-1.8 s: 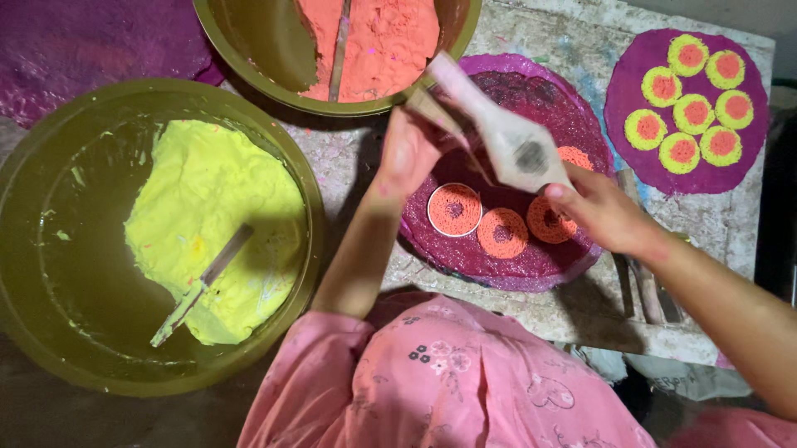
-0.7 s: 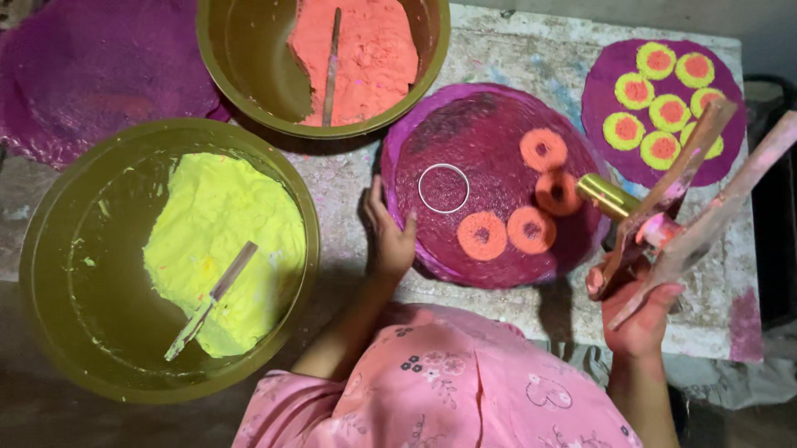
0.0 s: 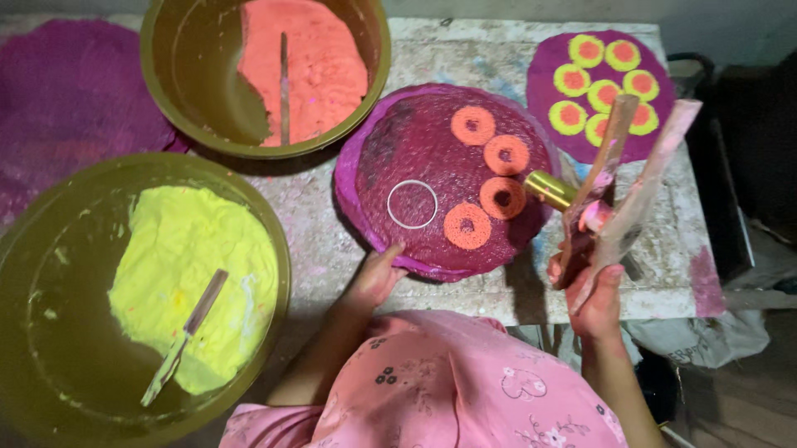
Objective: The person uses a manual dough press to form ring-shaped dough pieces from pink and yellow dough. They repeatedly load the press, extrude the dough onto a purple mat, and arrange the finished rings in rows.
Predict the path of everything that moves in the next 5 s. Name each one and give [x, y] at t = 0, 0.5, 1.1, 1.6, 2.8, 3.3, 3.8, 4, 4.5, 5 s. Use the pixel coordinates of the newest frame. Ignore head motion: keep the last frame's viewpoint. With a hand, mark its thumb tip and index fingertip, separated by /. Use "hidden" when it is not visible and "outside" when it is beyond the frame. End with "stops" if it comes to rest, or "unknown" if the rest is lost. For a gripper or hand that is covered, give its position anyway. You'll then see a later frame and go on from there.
wooden dough press with brass barrel: [583, 205] [586, 219] [514, 214] [432, 221] [439, 204] [505, 162] [629, 221] [607, 222] [411, 363] [102, 224]
wooden press handle with white plunger: [626, 221] [628, 234] [557, 223] [449, 198] [448, 187] [533, 159] [662, 224] [637, 214] [473, 367] [327, 291]
thin white guide ring: [412, 204] [412, 204] [420, 225] [417, 228] [417, 228] [422, 224] [458, 193] [460, 192] [466, 188] [466, 188]
left hand: [402, 238]/[410, 228] [395, 240]/[354, 214] [426, 239]/[416, 203] [323, 146]/[359, 162] [342, 139]/[368, 156] [430, 252]/[417, 180] [458, 227]/[459, 155] [503, 240]/[521, 162] [423, 379]/[426, 347] [154, 279]/[201, 257]
right hand: [627, 271]/[571, 236] [628, 286]/[573, 248] [572, 267]/[525, 262] [478, 211]/[497, 251] [470, 198]/[492, 209] [561, 200]/[526, 209] [662, 274]/[607, 254] [613, 277]/[591, 272] [520, 392]/[512, 312] [369, 267]/[380, 240]

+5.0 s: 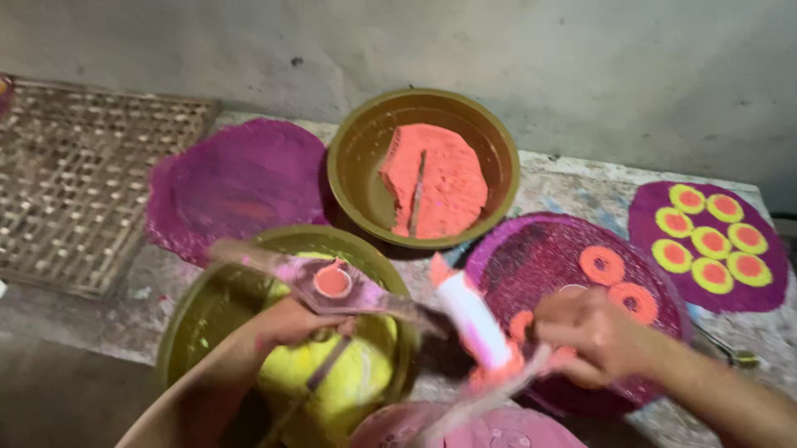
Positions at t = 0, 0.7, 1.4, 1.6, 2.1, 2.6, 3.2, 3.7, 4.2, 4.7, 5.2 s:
wooden dough press with brass barrel: [331, 284] [370, 219] [378, 203] [374, 195] [354, 164] [356, 166] [359, 169] [360, 167] [391, 201] [376, 224] [369, 214]
wooden press handle with white plunger: [496, 380] [397, 177] [391, 152] [392, 145] [354, 121] [357, 124] [361, 128] [362, 127] [419, 147] [393, 180] [376, 148]
flat knife coated in pink dough: [417, 193] [417, 193] [417, 193] [417, 193] [417, 193] [417, 193] [428, 189] [439, 225] [468, 200] [445, 219] [441, 229]
left hand: [358, 335]/[388, 324] [394, 230]/[386, 210] [399, 202]/[382, 190] [396, 184]/[381, 169] [376, 150]/[356, 140] [378, 156]/[361, 145] [379, 163]/[362, 152] [382, 161]/[371, 150] [417, 200]/[402, 169] [398, 220]/[397, 208] [394, 212]/[377, 177]
right hand: [544, 366]/[548, 343] [469, 198]/[436, 187] [429, 210]/[394, 183] [418, 195]/[391, 182] [419, 170]/[421, 165] [420, 196]/[418, 186] [435, 189]/[426, 180] [450, 236]/[433, 225] [489, 200]/[472, 198] [476, 243]/[453, 221] [461, 263]/[450, 240]

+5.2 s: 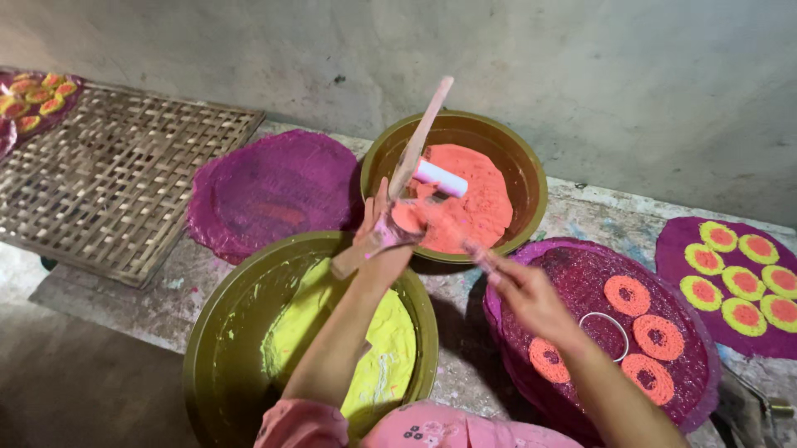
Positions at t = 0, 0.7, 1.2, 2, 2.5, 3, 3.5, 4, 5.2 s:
wooden dough press with brass barrel: [401, 224] [421, 261] [416, 253] [339, 173] [443, 265] [499, 357] [677, 332] [715, 359] [617, 327]
wooden press handle with white plunger: [413, 162] [461, 219] [458, 211] [340, 128] [544, 219] [564, 385] [771, 366] outside [645, 314]
flat knife coated in pink dough: [467, 245] [501, 262] [499, 260] [452, 211] [431, 196] stops
left hand: [425, 224]/[412, 189] [435, 262]/[429, 226] [429, 264]/[427, 217] [364, 174]/[338, 152] [464, 300]/[478, 276] [543, 391]/[545, 348] [623, 339]/[633, 306] [614, 336]/[622, 323] [556, 243]/[568, 246]
right hand: [488, 278]/[478, 255] [477, 279]/[470, 269] [460, 270]/[455, 258] [463, 227]/[456, 226] [565, 203]/[547, 143] [562, 391]/[578, 358] outside/[718, 379] outside/[731, 395] [684, 344]/[679, 403]

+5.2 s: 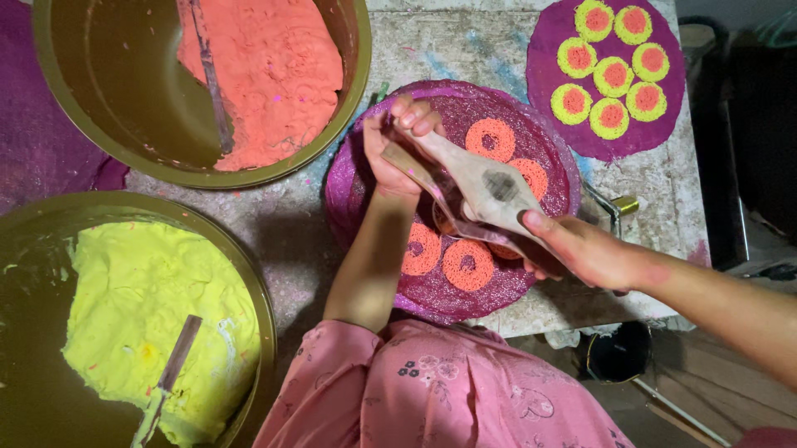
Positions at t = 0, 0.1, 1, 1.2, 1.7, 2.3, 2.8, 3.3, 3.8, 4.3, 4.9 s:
wooden dough press with brass barrel: [467, 212] [474, 212] [502, 198] [530, 180] [623, 212] [654, 227] [632, 220] [621, 222] [591, 237] [453, 272] [421, 248]
wooden press handle with white plunger: [496, 187] [505, 187] [522, 182] [564, 170] [682, 230] [711, 249] [689, 237] [676, 242] [646, 258] [478, 242] [437, 222]
thin white guide ring: [455, 214] [455, 214] [455, 214] [455, 214] [466, 214] [284, 110] [395, 185] [397, 221] [409, 240] [409, 248] [409, 248]
left hand: [382, 116]/[397, 117] [396, 120]/[409, 120] [420, 110]/[437, 110] [452, 109]/[484, 93] [447, 250]/[478, 177] [324, 139]/[254, 64] [406, 207]/[371, 141] [370, 254]/[331, 225] [408, 272]/[415, 263] [320, 181]/[376, 167] [293, 179]/[329, 196]
right hand: [537, 213]/[534, 268] [544, 214]/[544, 271] [556, 210]/[564, 247] [602, 201]/[584, 230] [696, 288]/[635, 215] [714, 310]/[655, 237] [692, 301]/[637, 234] [682, 300]/[613, 244] [651, 316]/[584, 263] [513, 251]/[495, 281] [471, 234]/[505, 266]

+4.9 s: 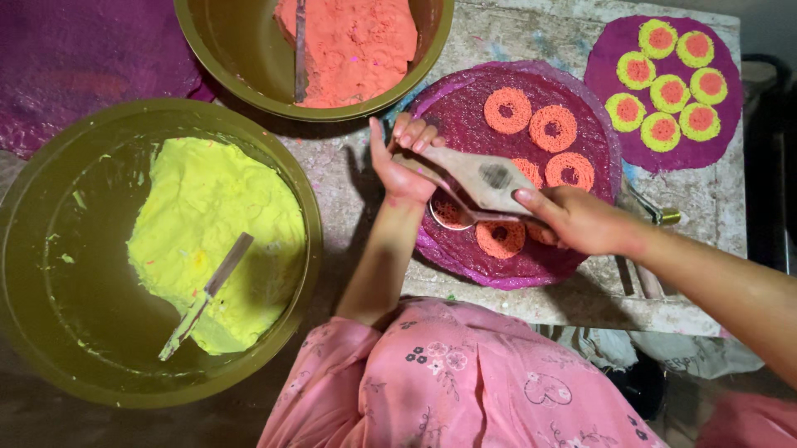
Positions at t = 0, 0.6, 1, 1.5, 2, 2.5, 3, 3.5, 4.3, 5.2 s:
wooden dough press with brass barrel: [471, 199] [457, 190] [478, 167] [570, 153] [639, 187] [465, 329] [241, 229] [207, 89] [200, 62] [218, 80]
wooden press handle with white plunger: [491, 177] [469, 174] [493, 152] [609, 152] [677, 191] [547, 368] [453, 355] outside outside outside
thin white guide ring: [453, 205] [453, 205] [453, 205] [459, 203] [481, 147] stops
left hand: [367, 115]/[396, 137] [348, 102]/[377, 126] [385, 93]/[414, 99] [461, 237]/[452, 163] [490, 189]/[490, 97] [497, 330]/[517, 317] [287, 265]/[300, 260] [245, 114]/[252, 115] [242, 84]/[243, 72] [256, 101]/[265, 91]
right hand: [521, 193]/[546, 234] [500, 189]/[516, 223] [524, 169]/[531, 173] [625, 202]/[575, 205] [663, 253]/[613, 242] [582, 373]/[607, 305] [501, 373]/[521, 331] outside outside [293, 30]/[283, 20]

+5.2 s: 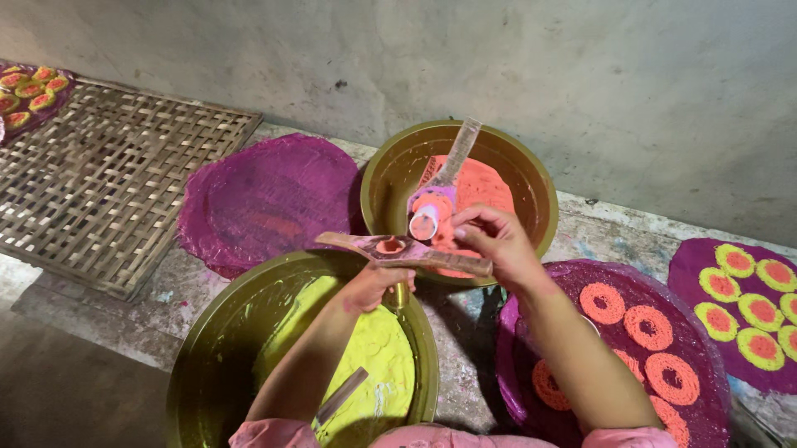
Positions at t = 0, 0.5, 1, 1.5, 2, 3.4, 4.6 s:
wooden dough press with brass barrel: [392, 250] [403, 229] [384, 197] [386, 198] [389, 201] [411, 266] [366, 261]
wooden press handle with white plunger: [433, 202] [416, 173] [380, 152] [383, 155] [388, 158] [451, 235] [394, 212]
flat knife coated in pink dough: [432, 211] [432, 211] [432, 211] [461, 186] [457, 241] [480, 270] [457, 243]
left hand: [416, 269]/[421, 262] [426, 234]/[410, 203] [410, 186]/[385, 163] [409, 189]/[384, 167] [411, 194]/[388, 173] [429, 274]/[429, 257] [406, 261]/[402, 239]
right hand: [462, 232]/[456, 226] [472, 237]/[446, 216] [428, 212]/[427, 210] [456, 187]/[457, 176] [476, 243]/[479, 241] [492, 277]/[470, 259] [522, 264]/[490, 242]

